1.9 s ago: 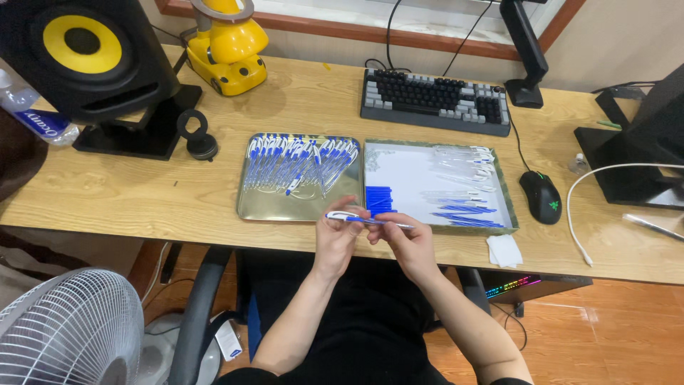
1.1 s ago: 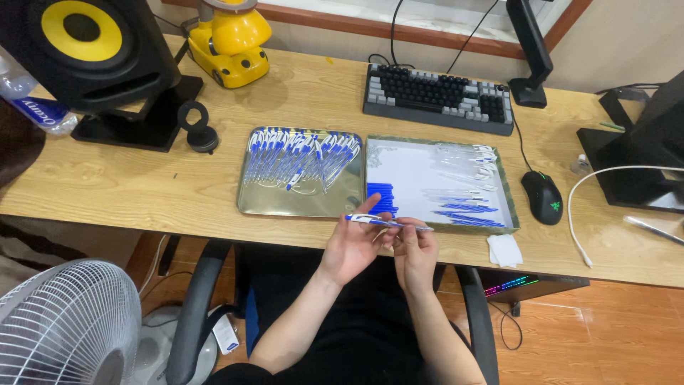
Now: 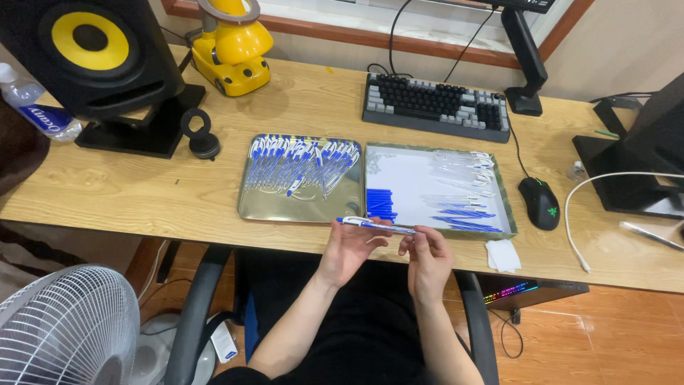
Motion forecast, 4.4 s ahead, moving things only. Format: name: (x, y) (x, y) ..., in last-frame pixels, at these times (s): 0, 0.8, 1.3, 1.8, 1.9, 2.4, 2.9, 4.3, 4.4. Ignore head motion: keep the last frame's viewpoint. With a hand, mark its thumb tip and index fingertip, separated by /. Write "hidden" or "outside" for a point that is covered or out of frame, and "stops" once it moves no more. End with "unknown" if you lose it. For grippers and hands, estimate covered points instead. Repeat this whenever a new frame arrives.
blue and white ballpoint pen: (376, 226) (362, 227) (302, 161) hidden hidden hidden hidden hidden hidden
clear pen barrel with white clip: hidden hidden hidden hidden hidden (363, 208) (340, 210) (377, 232) (375, 234)
left hand: (332, 219)/(380, 217) (363, 227)/(365, 216) (309, 166)/(301, 142) (339, 192)/(338, 176) (339, 196)/(343, 182) (352, 191)/(370, 185) (341, 202)/(331, 178) (381, 236)/(387, 232) (379, 237)/(386, 233)
right hand: (418, 235)/(418, 228) (398, 240)/(397, 233) (428, 218)/(426, 209) (448, 194)/(443, 183) (447, 192)/(442, 184) (356, 249)/(347, 245) (377, 175)/(372, 159) (392, 227)/(388, 222) (390, 231)/(386, 226)

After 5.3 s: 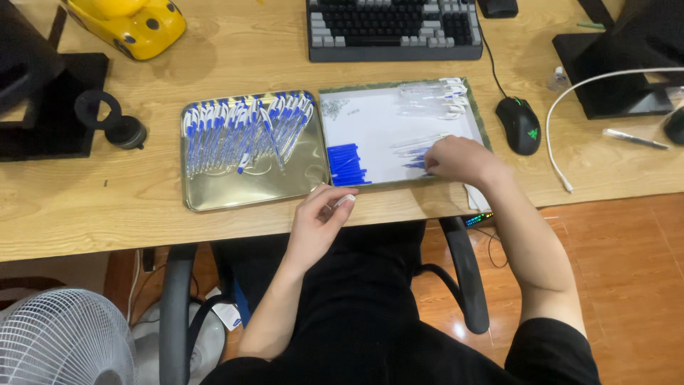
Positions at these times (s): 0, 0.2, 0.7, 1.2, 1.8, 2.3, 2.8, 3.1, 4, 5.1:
clear pen barrel with white clip: (338, 204) (334, 203) (327, 206) (329, 206) (324, 209) (329, 211) (321, 207) (322, 208) (322, 190) (322, 164)
thin blue ink refill: hidden hidden (427, 139) (382, 144) (383, 170) (366, 184) hidden hidden hidden hidden
short blue pen plunger: hidden hidden hidden hidden hidden hidden hidden hidden (357, 139) (384, 160)
left hand: (352, 201)/(357, 191) (347, 198)/(353, 189) (344, 200)/(352, 192) (345, 202)/(346, 190) (346, 203)/(346, 194) (351, 208)/(349, 195) (343, 203)/(344, 191) (344, 204)/(345, 193) (324, 196)/(325, 163) (284, 171)/(296, 160)
right hand: (432, 172)/(430, 172) (429, 171)/(428, 171) (431, 133)/(432, 131) (382, 146)/(385, 132) (371, 181)/(365, 180) (352, 198)/(350, 197) (370, 150)/(365, 146) (354, 146)/(349, 140) (366, 144)/(365, 137) (386, 163)/(391, 155)

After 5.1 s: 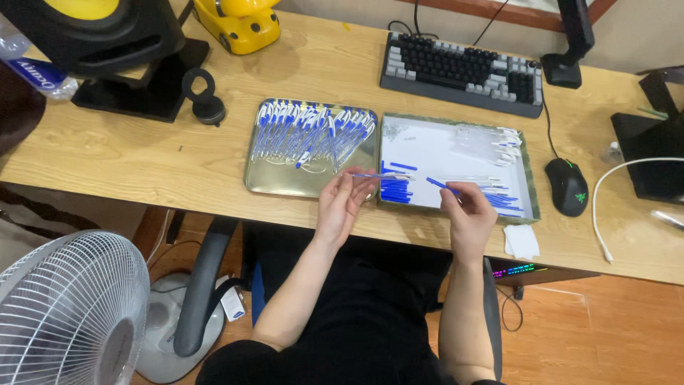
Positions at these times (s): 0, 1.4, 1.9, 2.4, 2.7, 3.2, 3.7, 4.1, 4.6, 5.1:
clear pen barrel with white clip: (382, 176) (382, 183) (381, 179) (394, 190) (393, 193) (388, 183) (382, 181) (391, 195) (401, 203) (404, 203)
short blue pen plunger: (441, 186) (426, 190) (425, 185) hidden hidden hidden hidden hidden hidden hidden
left hand: (347, 174)/(359, 168) (352, 176)/(364, 169) (350, 174)/(361, 167) (366, 182)/(378, 176) (369, 184)/(380, 180) (355, 177)/(368, 172) (354, 176)/(367, 171) (371, 187)/(383, 181) (380, 194)/(394, 191) (374, 191)/(389, 188)
right hand: (443, 190)/(450, 183) (427, 191)/(425, 188) (430, 202)/(434, 179) (409, 203)/(434, 176) (411, 202)/(414, 191) (424, 203)/(428, 188) (408, 208)/(426, 182) (404, 202)/(409, 194) (417, 209)/(431, 183) (460, 212)/(467, 183)

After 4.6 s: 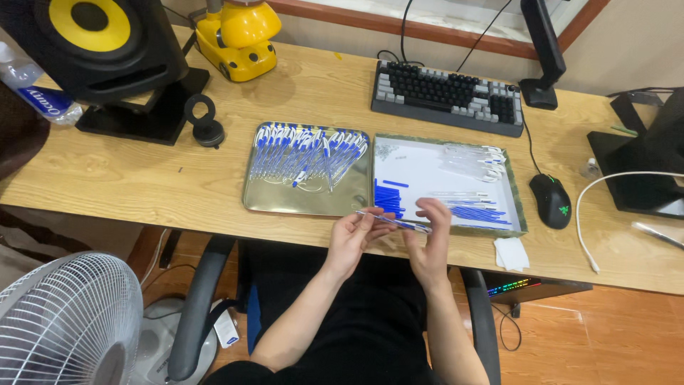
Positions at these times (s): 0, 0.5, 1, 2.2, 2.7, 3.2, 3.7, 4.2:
clear pen barrel with white clip: (392, 220) (395, 220) (390, 221) (357, 199) hidden hidden hidden hidden
left hand: (372, 212)/(385, 209) (366, 209)/(380, 206) (366, 210)/(379, 208) (339, 201)/(342, 193) (276, 164)/(267, 149) (339, 195)/(347, 183) (366, 193)/(381, 201) (367, 199)/(367, 189)
right hand: (407, 225)/(420, 201) (448, 227)/(453, 199) (395, 230)/(399, 221) (413, 228)/(425, 203) (468, 203)/(460, 206) (454, 176)/(451, 169) (373, 215)/(370, 211) (403, 168)/(395, 153)

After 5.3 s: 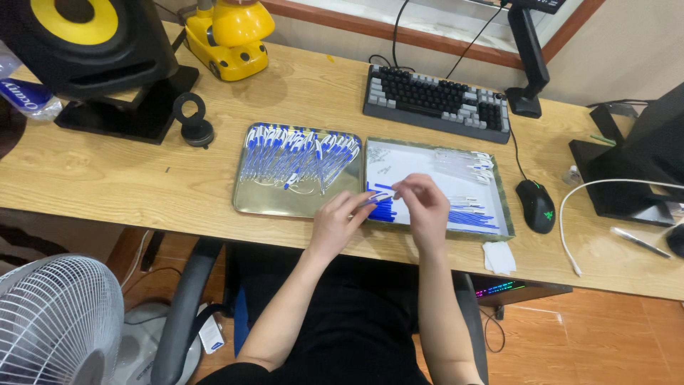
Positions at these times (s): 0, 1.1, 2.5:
right hand: (400, 188)/(400, 184) (395, 195)/(400, 193) (385, 211)/(384, 208)

